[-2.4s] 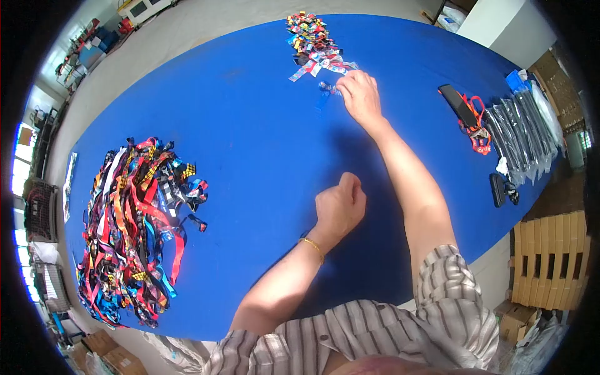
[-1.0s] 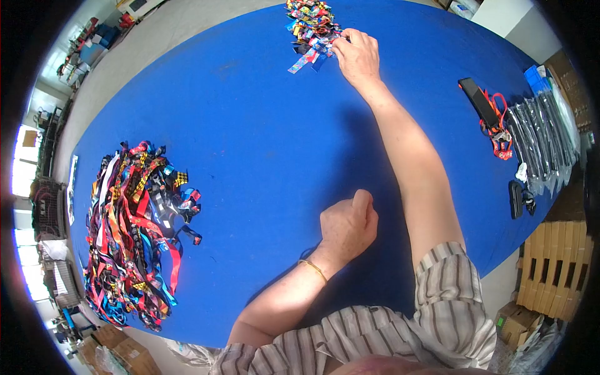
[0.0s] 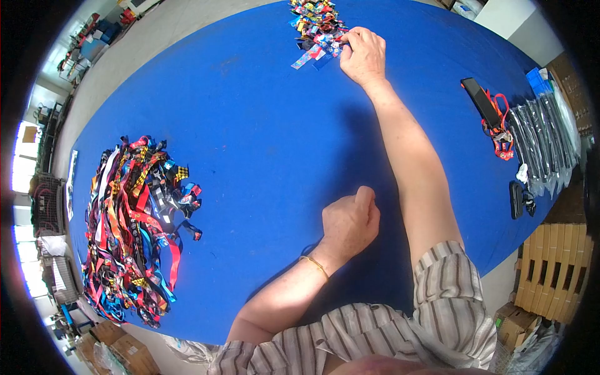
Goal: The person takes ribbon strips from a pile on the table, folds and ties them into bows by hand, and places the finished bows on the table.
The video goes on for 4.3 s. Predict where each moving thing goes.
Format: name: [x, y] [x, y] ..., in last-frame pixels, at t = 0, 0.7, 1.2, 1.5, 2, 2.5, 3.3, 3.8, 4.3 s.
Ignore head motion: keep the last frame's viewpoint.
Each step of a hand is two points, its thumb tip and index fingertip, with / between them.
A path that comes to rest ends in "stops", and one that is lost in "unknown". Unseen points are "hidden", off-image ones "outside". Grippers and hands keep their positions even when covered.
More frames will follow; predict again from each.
blue patterned ribbon bow: [331, 47] [348, 51] stops
left hand: [369, 202]/[370, 198] [371, 202]/[370, 200] [370, 205]/[367, 203] [369, 206]/[366, 204] [369, 205]/[368, 202] [367, 205]/[367, 202] [369, 208]/[369, 205] [371, 209]/[369, 206] [369, 210]/[372, 212]
right hand: [347, 46]/[346, 40] [372, 82]/[375, 74] [418, 221]/[419, 203] [417, 221]/[418, 204] [419, 221]/[419, 205] [420, 221]/[419, 205] [355, 365]/[357, 363] [352, 319]/[344, 309] [370, 304]/[363, 296]

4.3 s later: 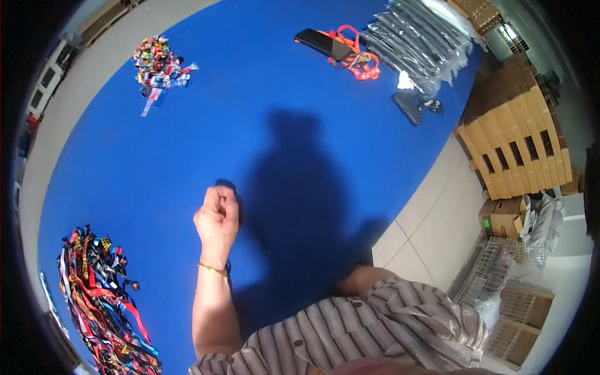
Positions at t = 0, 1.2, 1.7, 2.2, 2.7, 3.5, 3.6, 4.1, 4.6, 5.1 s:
left hand: [228, 197]/[230, 198] [225, 198]/[226, 196] [205, 240]/[206, 239] [115, 307]/[112, 312] [124, 297]/[121, 304] [126, 299]/[121, 299] [125, 298]/[121, 299] [124, 297]/[121, 300] [114, 304]/[117, 305] [117, 315]/[112, 319]
right hand: [320, 279]/[312, 274] [304, 255]/[298, 246] [285, 311]/[285, 309] [197, 281]/[195, 280] [188, 278]/[187, 276] [185, 267]/[183, 265] [184, 266]/[182, 264] [184, 268]/[183, 267] [185, 274]/[184, 273] [187, 275]/[186, 275]

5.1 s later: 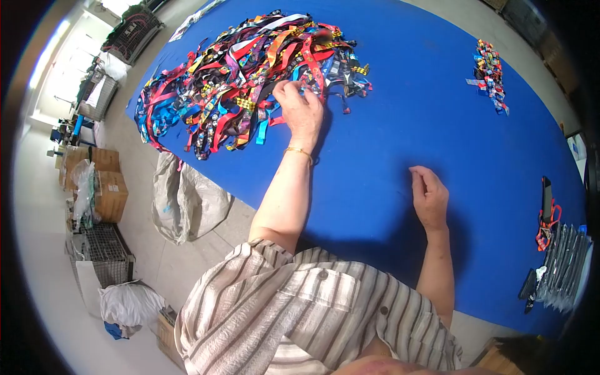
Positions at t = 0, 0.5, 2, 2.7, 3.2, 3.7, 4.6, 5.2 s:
yellow and black checkered ribbon: hidden hidden [308, 68] [312, 72] [313, 74] [392, 132] [446, 164] [471, 166]
black ribbon strip: [266, 95] [266, 95] [266, 95] [272, 110] [274, 105] [363, 99] [355, 84] [338, 110]
left hand: [308, 91]/[299, 84] [296, 94]/[283, 85] [316, 86]/[313, 83] [307, 87]/[301, 83] [311, 84]/[309, 82] [406, 160]/[411, 152] [353, 107]/[345, 99] [460, 165]/[464, 161]
right hand: [417, 173]/[416, 171] [417, 172]/[416, 170] [416, 173]/[415, 171] [416, 172]/[416, 170] [416, 173]/[415, 170] [418, 177]/[426, 155] [471, 171]/[466, 168] [478, 174]/[469, 169]

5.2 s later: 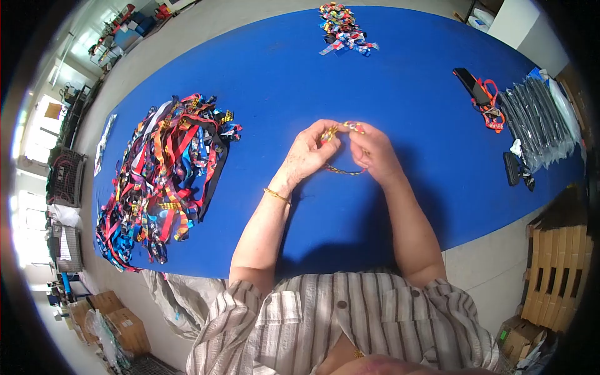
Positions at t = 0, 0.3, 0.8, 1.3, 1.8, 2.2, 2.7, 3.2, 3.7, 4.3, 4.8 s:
yellow and black checkered ribbon: [345, 128] [359, 106] [351, 115] [345, 127] [352, 130] [339, 139] [335, 144] [335, 147] [341, 152] [332, 142] [322, 135]
left hand: [335, 137]/[339, 129] [325, 131]/[327, 132] [314, 127]/[312, 115] [331, 133]/[337, 128] [328, 130]/[334, 137] [326, 132]/[329, 134] [330, 137]/[333, 137] [330, 138]/[334, 142] [333, 140]/[336, 144] [319, 130]/[322, 135] [299, 125]/[306, 124]
right hand: [352, 131]/[343, 133] [383, 113]/[358, 109] [371, 127]/[350, 117] [358, 134]/[335, 124] [359, 129]/[339, 129] [345, 138]/[331, 130] [337, 143]/[329, 133] [334, 146]/[329, 133] [338, 139]/[337, 137] [338, 143]/[334, 135] [344, 141]/[336, 136]

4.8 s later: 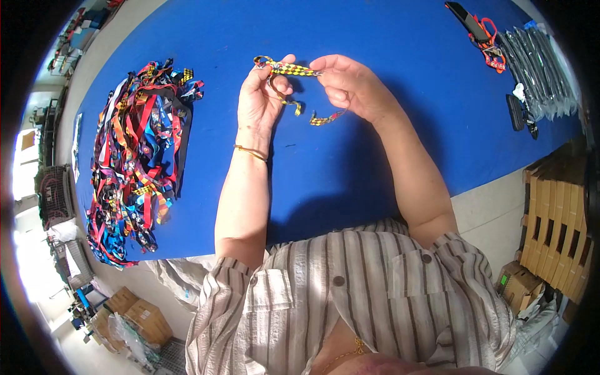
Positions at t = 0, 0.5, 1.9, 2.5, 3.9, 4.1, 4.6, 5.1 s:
yellow and black checkered ribbon: [295, 71] [312, 87] [295, 81] [313, 85] [309, 77] [307, 73] [307, 84] [308, 81]
left hand: [264, 65]/[274, 63] [290, 68]/[302, 73] [279, 66]/[286, 72] [302, 70]/[311, 74] [285, 64]/[295, 64] [279, 63]/[289, 60] [287, 64]/[296, 63] [286, 63]/[297, 66]
right hand: [324, 75]/[313, 71] [316, 72]/[313, 70] [324, 72]/[318, 71] [321, 77]/[316, 83] [337, 55]/[330, 56] [341, 54]/[333, 54] [332, 57]/[326, 59] [327, 64]/[323, 65]

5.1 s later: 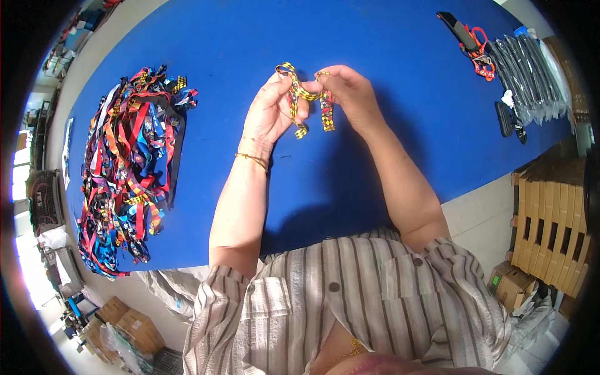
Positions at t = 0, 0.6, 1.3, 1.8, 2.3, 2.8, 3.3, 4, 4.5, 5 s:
yellow and black checkered ribbon: [305, 93] [302, 88] [304, 81] [296, 79] [304, 77] [310, 84] [304, 83] [299, 88] [302, 84] [302, 91]
left hand: [284, 75]/[295, 78] [287, 72]/[296, 75] [294, 72]/[298, 81] [286, 70]/[292, 77] [297, 78]/[302, 81] [307, 83]/[310, 92] [294, 78]/[298, 83] [292, 79]/[295, 82] [289, 77]/[291, 81] [296, 80]/[297, 85]
right hand: [323, 76]/[319, 77] [319, 71]/[314, 71] [316, 75]/[312, 76] [311, 73]/[308, 67] [310, 76]/[310, 74] [315, 73]/[316, 74] [314, 76]/[313, 72] [309, 85]/[305, 76] [316, 84]/[311, 79] [307, 95]/[305, 89]

